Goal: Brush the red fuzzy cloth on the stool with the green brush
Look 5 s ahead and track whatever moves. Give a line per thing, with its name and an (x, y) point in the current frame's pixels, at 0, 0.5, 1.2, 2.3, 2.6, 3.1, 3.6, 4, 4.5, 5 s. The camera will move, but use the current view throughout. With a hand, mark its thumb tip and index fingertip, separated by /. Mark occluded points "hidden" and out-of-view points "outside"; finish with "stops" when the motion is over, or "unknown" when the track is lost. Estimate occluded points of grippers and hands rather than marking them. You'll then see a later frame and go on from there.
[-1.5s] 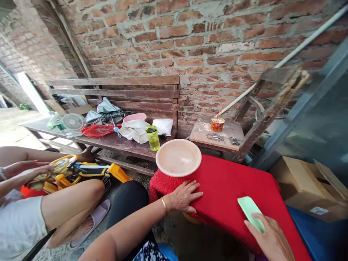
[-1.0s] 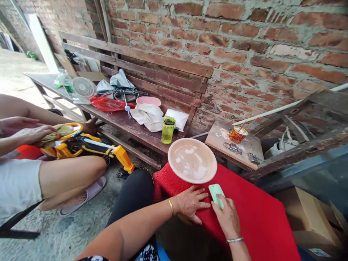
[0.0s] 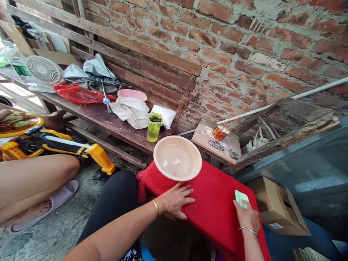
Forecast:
light green scrub brush: (242, 200) (231, 189) (215, 172) (230, 188) (241, 199) (261, 219) (272, 238) (261, 239) (268, 252) (216, 218)
left hand: (187, 221)/(195, 200) (187, 220)/(194, 200) (187, 222)/(194, 201) (186, 221)/(194, 200) (185, 222)/(193, 200) (182, 219)/(191, 199) (181, 218)/(191, 198) (181, 217)/(190, 198) (183, 218)/(191, 198) (184, 218)/(191, 198)
right hand: (235, 196)/(240, 199) (227, 191)/(231, 191) (213, 175)/(215, 171) (226, 190)/(230, 190) unknown

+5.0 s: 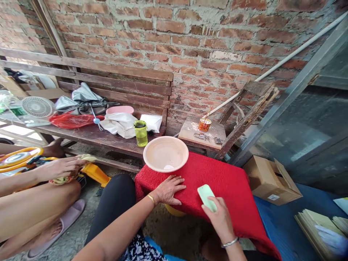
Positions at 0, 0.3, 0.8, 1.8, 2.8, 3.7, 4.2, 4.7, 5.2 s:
light green scrub brush: (208, 198) (234, 207) (228, 206) (253, 215) (253, 210) (227, 201) (249, 208) (231, 202) (222, 199)
right hand: (206, 204)/(208, 199) (230, 212)/(234, 208) (226, 210)/(230, 207) (245, 215)/(250, 215) (245, 209)/(249, 211) (224, 203)/(227, 202) (241, 207)/(246, 209) (226, 204)/(230, 203) (219, 204)/(222, 202)

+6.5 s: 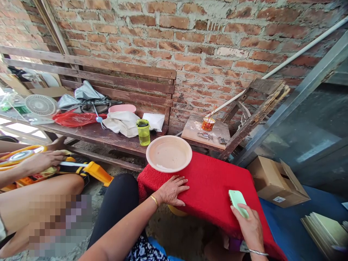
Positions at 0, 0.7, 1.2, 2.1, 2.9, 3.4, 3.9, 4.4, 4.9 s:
light green scrub brush: (239, 204) (233, 202) (231, 201) (228, 201) (231, 201) (227, 201) stops
right hand: (233, 205)/(237, 205) (226, 204)/(230, 203) (226, 204)/(230, 203) (224, 204)/(227, 203) (225, 202)/(228, 203) (223, 204)/(226, 202) stops

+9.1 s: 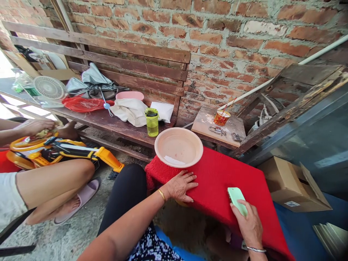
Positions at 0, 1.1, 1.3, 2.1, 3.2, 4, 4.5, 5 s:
light green scrub brush: (238, 201) (238, 201) (238, 201) (227, 196) (256, 203) (238, 191) (220, 186) (255, 197)
right hand: (233, 203)/(237, 201) (233, 203)/(237, 201) (233, 204)/(237, 201) (225, 201)/(228, 197) (250, 204)/(254, 202) (234, 196)/(237, 191) (221, 192)/(222, 186) (248, 197)/(253, 196)

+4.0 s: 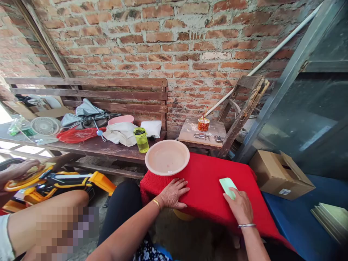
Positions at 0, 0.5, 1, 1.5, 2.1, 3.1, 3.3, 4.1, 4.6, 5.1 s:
light green scrub brush: (229, 188) (212, 186) (246, 191) (210, 186) (228, 186) (210, 189) (219, 187) (221, 187) stops
right hand: (226, 193)/(229, 189) (212, 192)/(213, 186) (238, 191)/(245, 191) (209, 193)/(210, 187) (224, 190)/(227, 187) (210, 194)/(211, 190) (215, 191)/(218, 188) (218, 191)/(221, 189) stops

